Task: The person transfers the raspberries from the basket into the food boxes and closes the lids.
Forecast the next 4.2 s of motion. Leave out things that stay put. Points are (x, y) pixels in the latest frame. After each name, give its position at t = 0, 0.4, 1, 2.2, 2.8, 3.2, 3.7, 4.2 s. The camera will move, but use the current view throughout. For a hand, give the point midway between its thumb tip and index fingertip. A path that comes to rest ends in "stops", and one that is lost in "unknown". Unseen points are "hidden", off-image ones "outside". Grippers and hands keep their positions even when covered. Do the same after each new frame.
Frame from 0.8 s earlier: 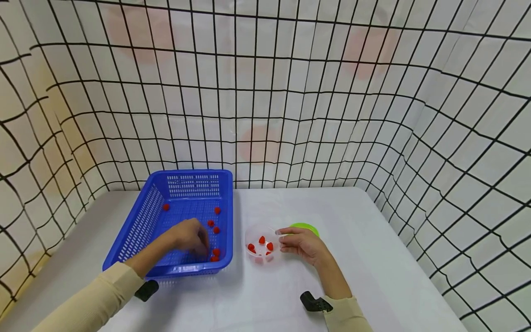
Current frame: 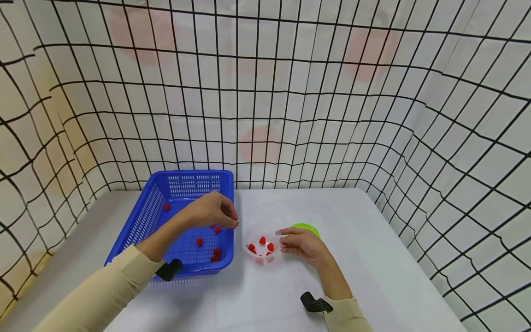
red raspberry: (236, 222) (255, 223) (259, 233) (264, 254) stops
left hand: (240, 224) (260, 224) (265, 229) (226, 232) (219, 255) stops

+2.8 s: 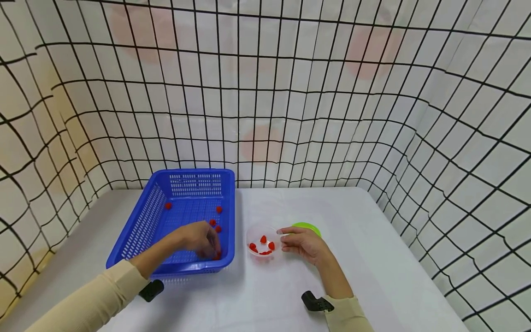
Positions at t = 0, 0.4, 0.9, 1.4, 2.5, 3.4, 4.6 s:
red raspberry: (217, 255) hidden hidden hidden hidden (217, 223) (260, 231)
left hand: (220, 254) (220, 258) (219, 260) (220, 258) (219, 256) (220, 225) (264, 231)

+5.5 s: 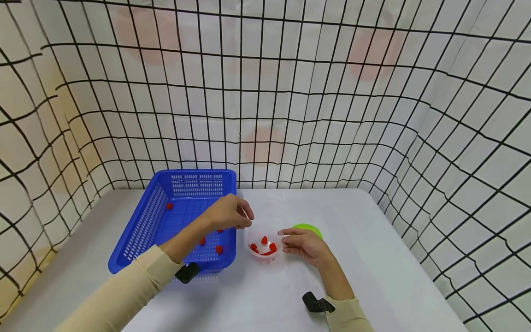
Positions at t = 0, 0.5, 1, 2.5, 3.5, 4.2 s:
red raspberry: hidden hidden hidden (219, 251) (242, 224) (259, 230)
left hand: (256, 223) (225, 231) (221, 252) (221, 250) (247, 223) (264, 229)

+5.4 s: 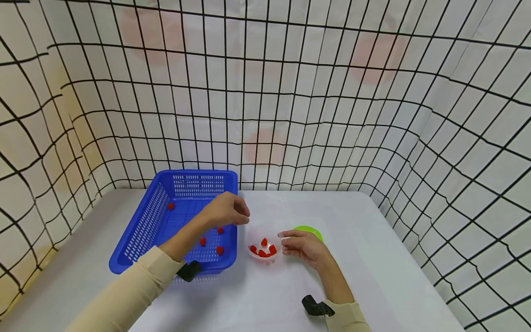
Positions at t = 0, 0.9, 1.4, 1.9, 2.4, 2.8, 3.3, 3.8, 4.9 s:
red raspberry: (220, 250) (220, 250) (220, 250) (221, 251) (221, 252) (221, 243) (222, 232) (233, 223) (261, 240)
left hand: (253, 219) (224, 241) (225, 247) (226, 249) (226, 250) (228, 248) (226, 233) (239, 224) (268, 233)

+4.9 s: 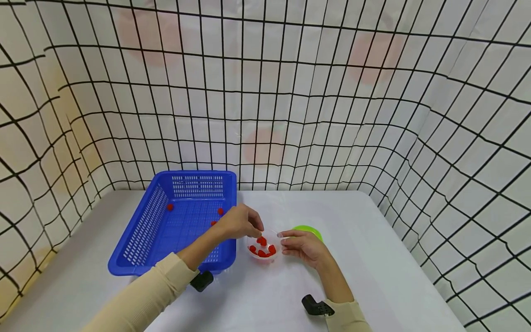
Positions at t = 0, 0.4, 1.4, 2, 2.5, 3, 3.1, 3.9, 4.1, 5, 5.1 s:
red raspberry: (202, 242) (202, 242) (202, 242) (202, 242) (202, 242) (204, 239) (205, 237) (244, 221) (254, 227) (262, 248) (262, 248)
left hand: (266, 233) (256, 219) (204, 218) (207, 236) (209, 239) (209, 236) (211, 233) (250, 219) (260, 224) (263, 221) (259, 215)

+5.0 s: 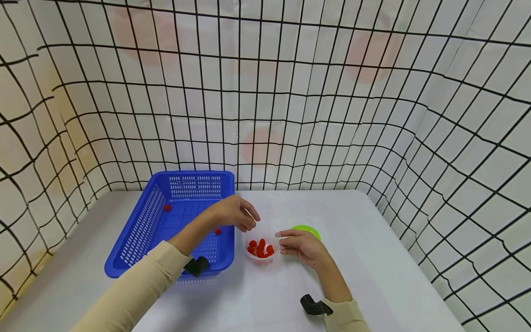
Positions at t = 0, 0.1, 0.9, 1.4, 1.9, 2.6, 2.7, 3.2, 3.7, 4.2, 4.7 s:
red raspberry: (217, 231) (217, 231) (217, 231) (217, 231) (218, 231) (219, 233) (219, 233) (219, 222) (230, 210) (258, 222) (264, 232)
left hand: (261, 222) (257, 216) (217, 212) (220, 223) (222, 226) (222, 231) (222, 230) (223, 219) (234, 208) (261, 219) (265, 223)

